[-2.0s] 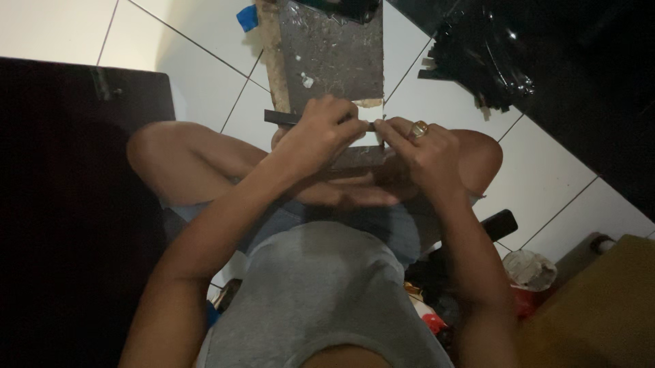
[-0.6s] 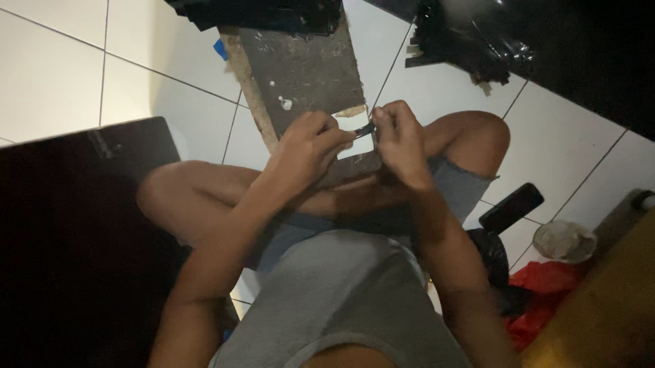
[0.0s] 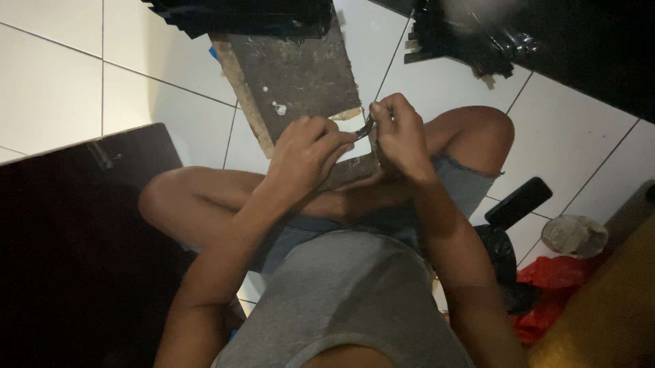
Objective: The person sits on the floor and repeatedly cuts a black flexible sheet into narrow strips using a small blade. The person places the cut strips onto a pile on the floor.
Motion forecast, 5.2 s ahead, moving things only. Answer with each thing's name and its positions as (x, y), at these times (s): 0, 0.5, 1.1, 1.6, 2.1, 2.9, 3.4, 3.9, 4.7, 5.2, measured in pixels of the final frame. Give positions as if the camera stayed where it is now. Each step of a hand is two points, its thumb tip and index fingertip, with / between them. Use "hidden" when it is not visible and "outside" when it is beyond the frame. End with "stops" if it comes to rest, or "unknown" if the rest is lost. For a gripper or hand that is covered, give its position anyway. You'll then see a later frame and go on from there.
black flexible strip: (363, 132) (365, 132) (366, 133) (367, 132) (369, 131) (368, 108) (397, 69) (381, 136) (417, 135) (350, 208)
left hand: (350, 148)/(351, 138) (351, 148)/(352, 139) (352, 149)/(353, 139) (353, 150)/(354, 142) (353, 151)/(355, 143) (351, 141)/(361, 131) (353, 123)/(363, 107) (370, 111)/(382, 85) (345, 106)/(378, 68) (317, 243)/(318, 215)
right hand: (376, 106)/(379, 114) (374, 103)/(379, 110) (371, 96)/(379, 105) (371, 88)/(378, 97) (370, 83)/(379, 95) (365, 70)/(375, 82) (448, 6)/(450, 16) (409, 175)/(409, 180) (482, 164)/(478, 154) outside

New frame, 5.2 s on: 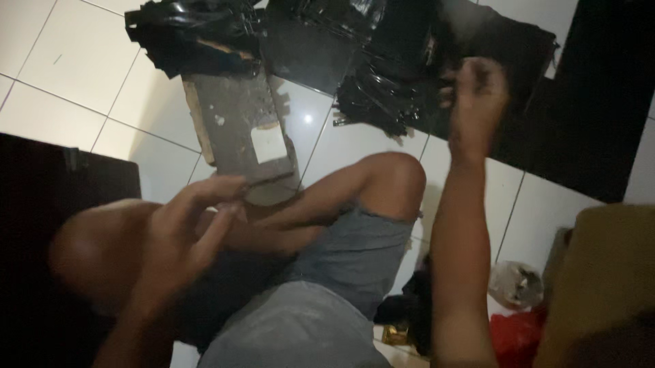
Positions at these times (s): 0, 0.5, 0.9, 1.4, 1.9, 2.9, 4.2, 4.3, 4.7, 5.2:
black flexible strip: hidden hidden hidden hidden (266, 169) (267, 181) (299, 166) (299, 167) (301, 167) (303, 170)
left hand: (235, 210)/(238, 183) (180, 116)/(178, 102) (212, 81)/(212, 60) (233, 90)/(231, 74) (283, 181)/(286, 171) (290, 181)/(295, 172) (282, 179)/(288, 167) (281, 177)/(288, 166) stops
right hand: (463, 66)/(463, 64) (414, 140)/(418, 133) (448, 181)/(456, 176) (422, 171)/(428, 164) (342, 175)/(338, 162) (314, 174)/(307, 166) (314, 149)/(315, 158) (315, 150)/(315, 159) (317, 149)/(317, 159) (317, 146)/(322, 154)

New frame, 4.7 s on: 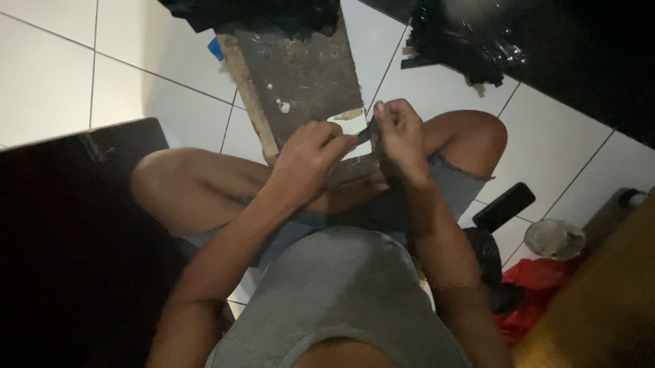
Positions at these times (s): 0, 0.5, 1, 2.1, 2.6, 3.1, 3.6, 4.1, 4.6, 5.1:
black flexible strip: (363, 135) (364, 136) (365, 135) hidden (302, 149) (297, 149) (300, 151) (316, 158) (352, 142) (354, 140)
left hand: (344, 152)/(352, 141) (346, 153)/(354, 143) (351, 155)/(358, 144) (365, 157)/(372, 138) (320, 162)/(335, 132) (332, 156)/(336, 142) (328, 164)/(339, 147) (342, 159)/(350, 140) (331, 164)/(340, 149) (339, 156)/(342, 148)
right hand: (380, 106)/(378, 116) (377, 95)/(380, 105) (376, 90)/(381, 99) (503, 98)/(505, 97) (369, 161)/(367, 157) (356, 150)/(349, 139) (366, 152)/(353, 142) (365, 126)/(366, 133) (371, 119)/(370, 126) (368, 112)/(372, 119)

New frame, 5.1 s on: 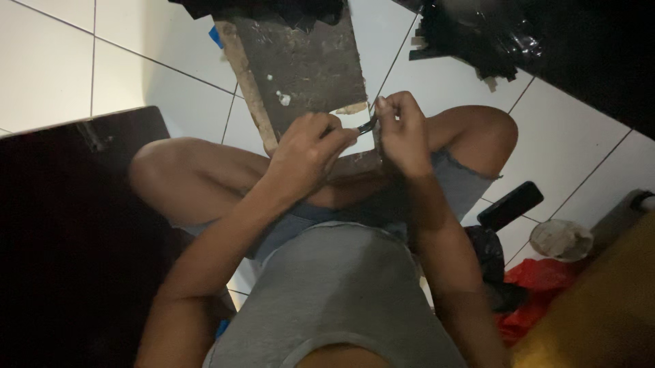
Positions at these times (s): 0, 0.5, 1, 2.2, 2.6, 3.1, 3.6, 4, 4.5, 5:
black flexible strip: (365, 128) (367, 127) (369, 125) (371, 121) (415, 97) hidden hidden hidden hidden hidden
black flexible strip: hidden hidden hidden hidden hidden hidden hidden hidden (317, 3) (350, 93)
left hand: (350, 144)/(353, 136) (352, 145)/(357, 134) (359, 143)/(361, 133) (365, 148)/(372, 138) (370, 149)/(387, 130) (378, 152)/(394, 137) (368, 101)/(375, 78) (297, 9)/outside (298, 14)/outside (342, 88)/(354, 75)
right hand: (380, 100)/(385, 107) (379, 91)/(383, 102) (380, 83)/(385, 92) (377, 76)/(384, 85) (464, 45)/(464, 52) (578, 6)/outside (576, 61)/(583, 57) (544, 128)/(546, 124) (494, 111)/(493, 102) (472, 117)/(474, 110)

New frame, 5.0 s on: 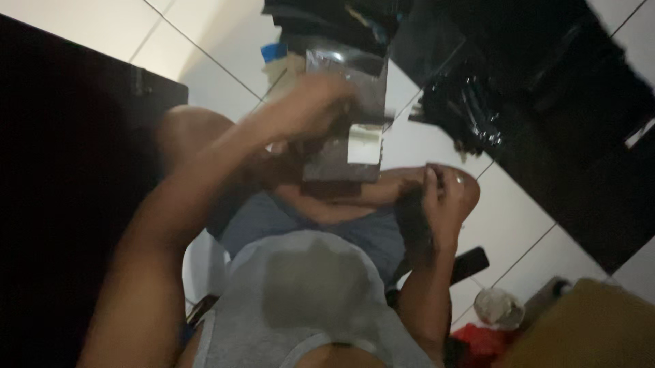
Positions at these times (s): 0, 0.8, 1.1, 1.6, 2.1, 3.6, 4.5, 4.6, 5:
black flexible strip: (346, 114) (327, 145) (328, 145) (335, 147) (348, 146) (376, 146) (377, 143) (359, 135) (315, 141)
left hand: (341, 108)/(353, 102) (360, 156)/(365, 144) (354, 156)/(364, 149) (363, 152)/(375, 144) (358, 152)/(369, 144) (367, 157)/(378, 149) (374, 144)/(380, 145) (363, 146)/(369, 134) (338, 161)/(345, 145)
right hand: (430, 170)/(432, 165) (379, 155)/(377, 143) (386, 158)/(378, 148) (384, 139)/(383, 143) (391, 132)/(387, 142) (391, 124)/(389, 135) (341, 214)/(353, 203) (326, 217)/(336, 204) (364, 160)/(363, 147)

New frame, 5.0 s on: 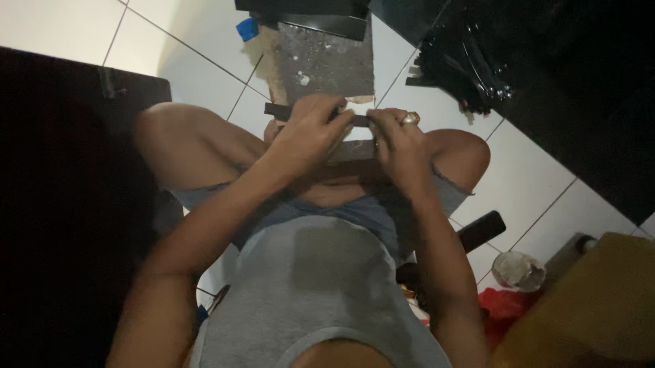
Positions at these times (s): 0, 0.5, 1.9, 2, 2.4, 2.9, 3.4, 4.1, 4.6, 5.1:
black flexible strip: (319, 116) (317, 119) (369, 121) (370, 121) (372, 121) (373, 119) (374, 118) (373, 120) (387, 105) (456, 132)
left hand: (347, 133)/(352, 114) (349, 133)/(358, 122) (353, 131)/(363, 122) (353, 133)/(364, 122) (359, 131)/(365, 120) (363, 127)/(366, 119) (366, 127)/(371, 118) (370, 130)/(376, 121) (364, 141)/(386, 129) (420, 151)/(424, 132)
right hand: (374, 127)/(372, 113) (376, 132)/(373, 120) (385, 105)/(382, 115) (386, 104)/(383, 116) (385, 99)/(384, 111) (383, 91)/(384, 103) (382, 84)/(382, 95) (380, 82)/(382, 93) (395, 76)/(400, 85) (498, 98)/(491, 108)

